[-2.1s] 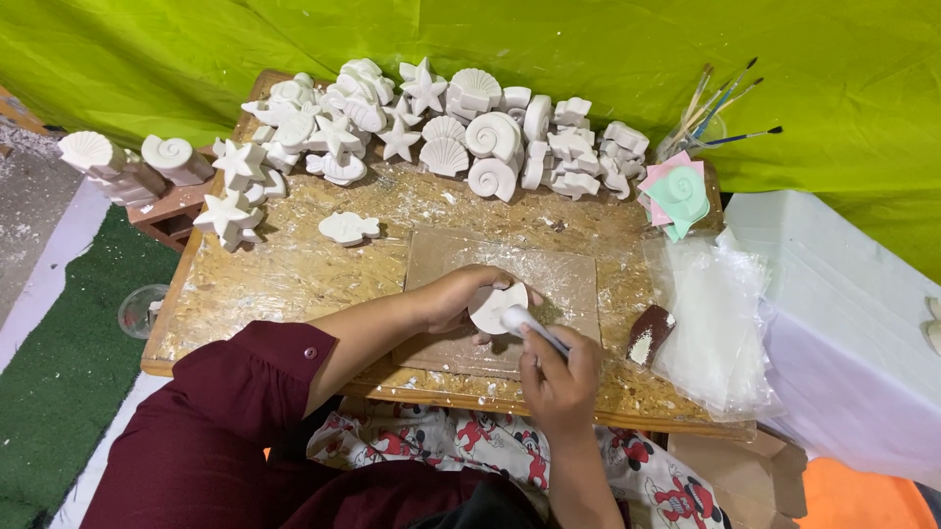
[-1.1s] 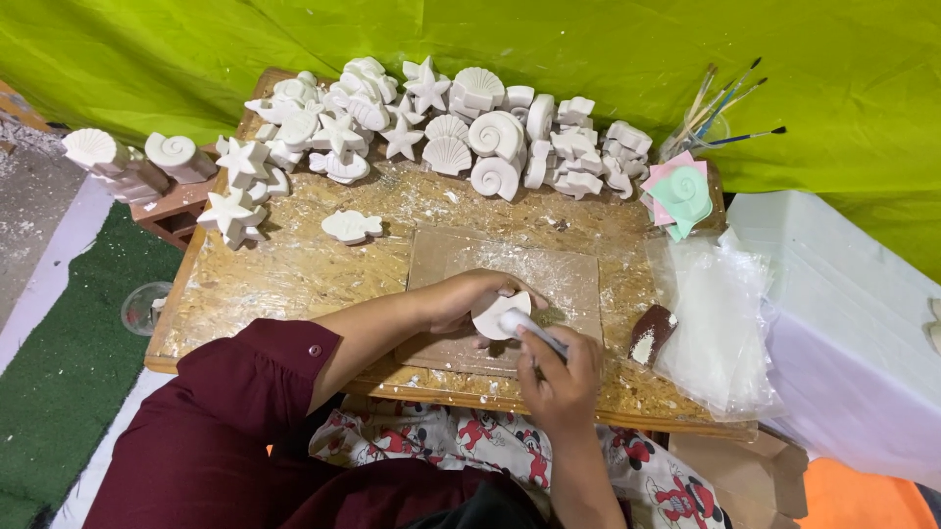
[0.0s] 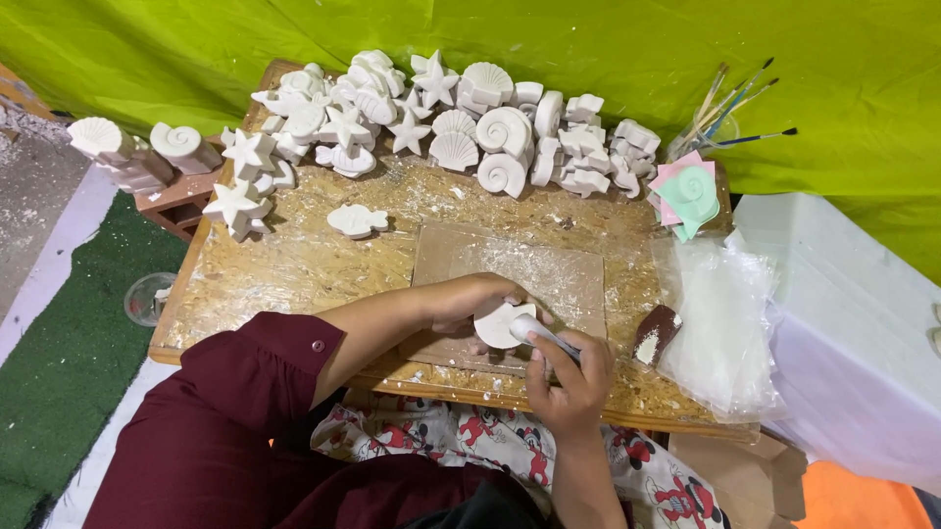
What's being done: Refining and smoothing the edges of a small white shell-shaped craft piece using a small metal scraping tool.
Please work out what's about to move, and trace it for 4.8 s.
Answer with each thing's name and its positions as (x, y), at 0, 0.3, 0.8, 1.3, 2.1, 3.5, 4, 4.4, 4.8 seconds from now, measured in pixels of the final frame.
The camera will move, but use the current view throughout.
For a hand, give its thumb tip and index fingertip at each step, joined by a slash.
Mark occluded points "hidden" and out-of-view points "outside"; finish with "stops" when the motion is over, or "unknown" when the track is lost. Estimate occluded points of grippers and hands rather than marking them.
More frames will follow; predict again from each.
left hand: (527, 297)/(551, 323) (524, 300)/(544, 321) (522, 295)/(536, 309) (525, 278)/(534, 308) (519, 270)/(528, 275) (525, 262)/(533, 294) (516, 260)/(539, 315) (517, 264)/(538, 314) (521, 271)/(536, 321)
right hand: (539, 353)/(536, 335) (545, 349)/(543, 334) (547, 339)/(547, 317) (542, 343)/(538, 326) (544, 343)/(539, 324) (542, 341)/(535, 328) stops

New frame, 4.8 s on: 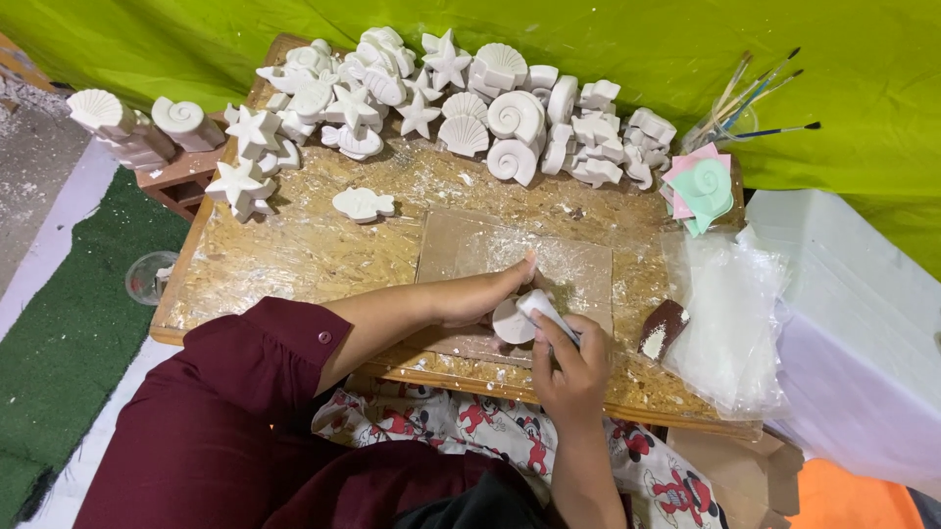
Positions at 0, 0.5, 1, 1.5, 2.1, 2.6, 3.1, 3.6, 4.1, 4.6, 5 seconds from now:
small metal scraping tool: (550, 316) (551, 315) (565, 309) (566, 309) (550, 317) (563, 312) (561, 312) (552, 317) (561, 314) (587, 317) (586, 317)
left hand: (532, 261)/(544, 312) (534, 259)/(545, 302) (532, 257)/(546, 307) (530, 255)/(545, 313) (525, 253)/(547, 307) (522, 252)/(545, 306) (527, 252)/(549, 309) (526, 252)/(547, 307) (527, 251)/(549, 306) (539, 270)/(547, 299) (544, 301)/(547, 288)
right hand: (546, 331)/(536, 316) (546, 330)/(539, 316) (561, 327)/(551, 310) (560, 327)/(552, 309) (547, 332)/(540, 316) (561, 330)/(551, 313) (560, 329)/(552, 310) (552, 328)/(544, 315) (561, 326)/(553, 312) (586, 327)/(579, 314) (586, 329)/(580, 318)

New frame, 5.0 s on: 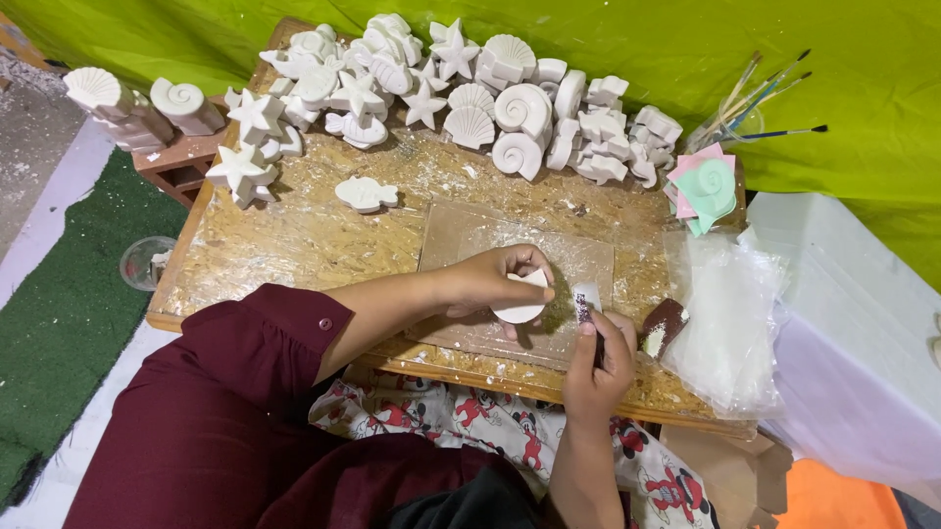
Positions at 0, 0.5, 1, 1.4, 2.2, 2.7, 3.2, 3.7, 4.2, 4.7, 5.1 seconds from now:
white spiral shell plaster piece: (520, 297) (519, 292) (520, 295) (515, 298) (509, 313) (507, 311) (507, 310) (506, 312) (505, 314) (506, 311) (506, 320)
small metal scraping tool: (590, 313) (589, 314) (573, 315) (553, 318) (560, 318) (556, 319) (547, 326) (552, 319) (554, 319) (547, 323) (556, 320)
left hand: (549, 295)/(552, 282) (541, 249)/(549, 273) (539, 267)/(544, 270) (542, 259)/(553, 278) (541, 273)/(551, 304) (541, 264)/(550, 300) (539, 255)/(538, 305) (546, 256)/(548, 306) (541, 245)/(534, 287) (540, 255)/(532, 312) (540, 254)/(536, 288)
right hand: (589, 325)/(583, 313) (590, 324)/(585, 313) (571, 327)/(563, 314) (554, 336)/(544, 322) (561, 330)/(551, 318) (556, 335)/(546, 323) (547, 340)/(535, 330) (552, 335)/(541, 325) (557, 332)/(546, 321) (552, 340)/(537, 327) (558, 334)/(546, 322)

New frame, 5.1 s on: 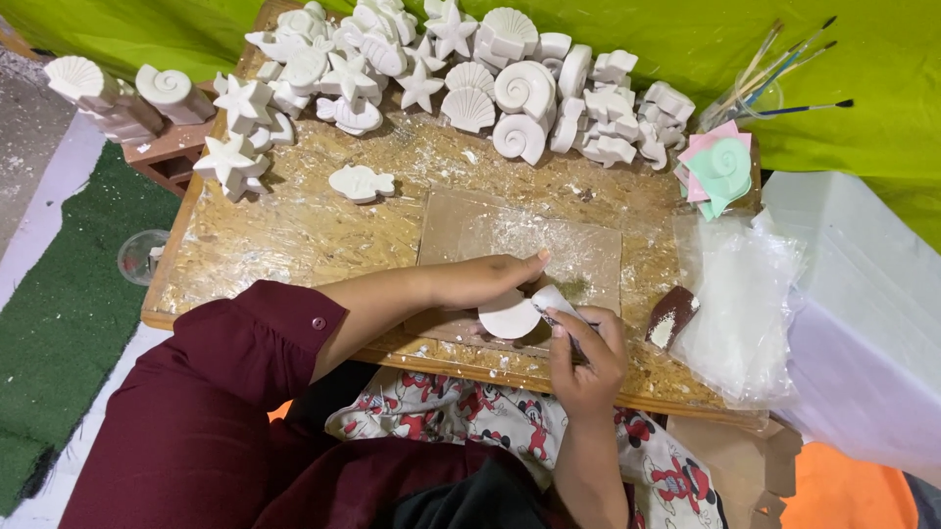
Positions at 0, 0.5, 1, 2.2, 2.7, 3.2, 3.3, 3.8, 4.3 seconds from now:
white spiral shell plaster piece: (509, 314) (506, 312) (509, 309) (508, 304) (517, 285) (510, 315) (513, 311) (517, 283) (515, 303)
left hand: (544, 246)/(540, 279) (549, 243)/(547, 284) (537, 239)/(540, 279) (550, 238)/(543, 281) (529, 215)/(547, 271) (549, 243)/(540, 283) (550, 240)/(539, 278) (526, 212)/(543, 274) (550, 234)/(547, 277)
right hand: (564, 327)/(551, 314) (560, 328)/(549, 317) (567, 321)/(554, 308) (559, 326)/(548, 314) (543, 331)/(533, 321) (560, 322)/(549, 310) (563, 320)/(550, 308) (552, 328)/(540, 316) (560, 323)/(548, 309)

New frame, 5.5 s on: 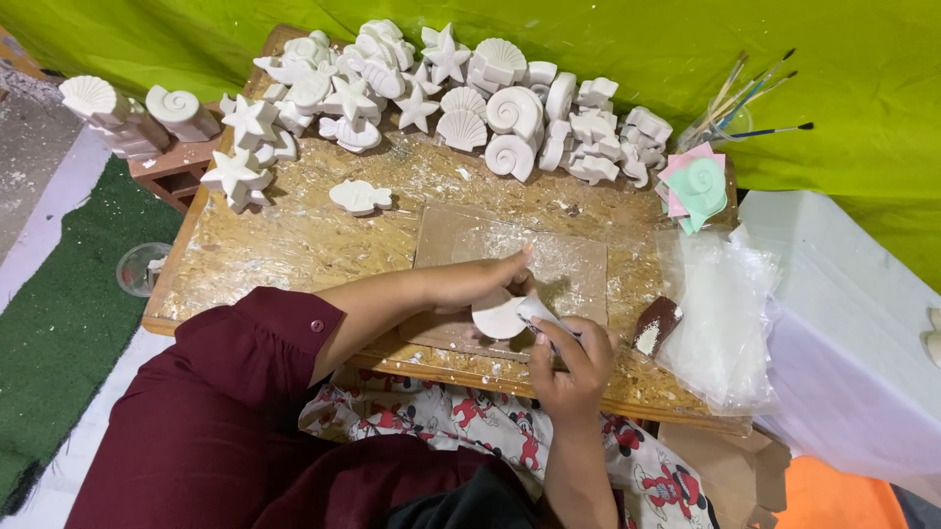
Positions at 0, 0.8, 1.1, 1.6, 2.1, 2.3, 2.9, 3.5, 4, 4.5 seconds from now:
white spiral shell plaster piece: (500, 313) (496, 313) (494, 316) (493, 318) (504, 289) (505, 272) (509, 237) (515, 249) stops
small metal scraping tool: (545, 320) (542, 317) (542, 317) (545, 324) (583, 317) (583, 317) (583, 318) (578, 314) stops
left hand: (523, 243)/(526, 297) (529, 245)/(527, 295) (532, 250)/(526, 288) (544, 262)/(540, 308) (531, 278)/(537, 274) (521, 234)/(536, 250) (530, 267)/(517, 221) (510, 211)/(530, 229) (505, 218)/(534, 238) (524, 250)/(524, 223)
right hand: (546, 335)/(535, 325) (542, 331)/(533, 321) (542, 331)/(533, 320) (544, 338)/(532, 326) (582, 327)/(575, 318) (580, 328)/(574, 319) (581, 327)/(574, 318) (574, 326)/(571, 313) (572, 323)/(567, 305) (571, 324)/(567, 304)

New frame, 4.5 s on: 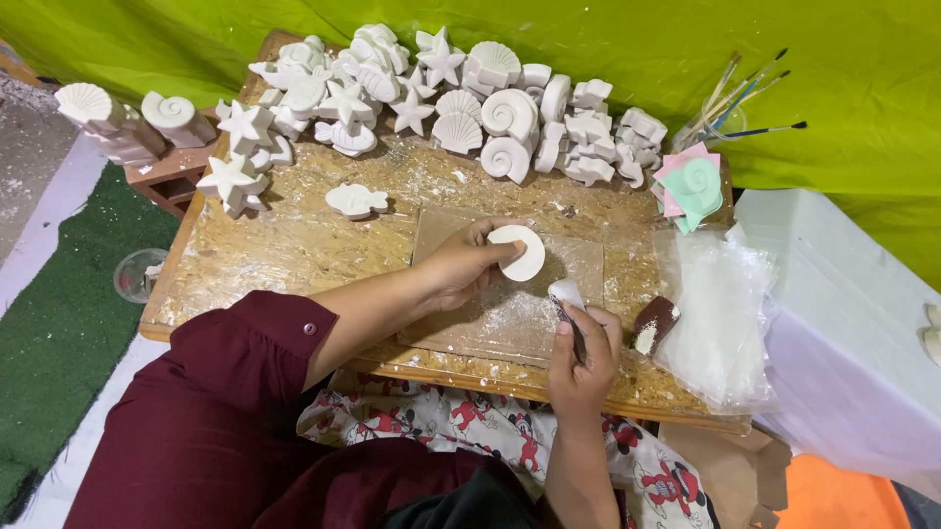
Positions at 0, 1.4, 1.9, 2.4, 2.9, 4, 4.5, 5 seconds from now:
white spiral shell plaster piece: (518, 251) (525, 271) (528, 282) (525, 283) (522, 286) stops
small metal scraping tool: (570, 312) (562, 310) (556, 309) (542, 316) (551, 315) (555, 315) (564, 314) (554, 318)
left hand: (520, 251)/(519, 224) (532, 270)/(534, 244) (528, 271)/(535, 260) (528, 270)/(537, 260) (527, 274)/(537, 266) stops
right hand: (567, 324)/(563, 304) (553, 326)/(549, 306) (553, 323)/(547, 305) (540, 331)/(535, 317) (545, 332)/(542, 319) (548, 330)/(543, 321) (551, 322)/(547, 312) (545, 329)/(543, 321)

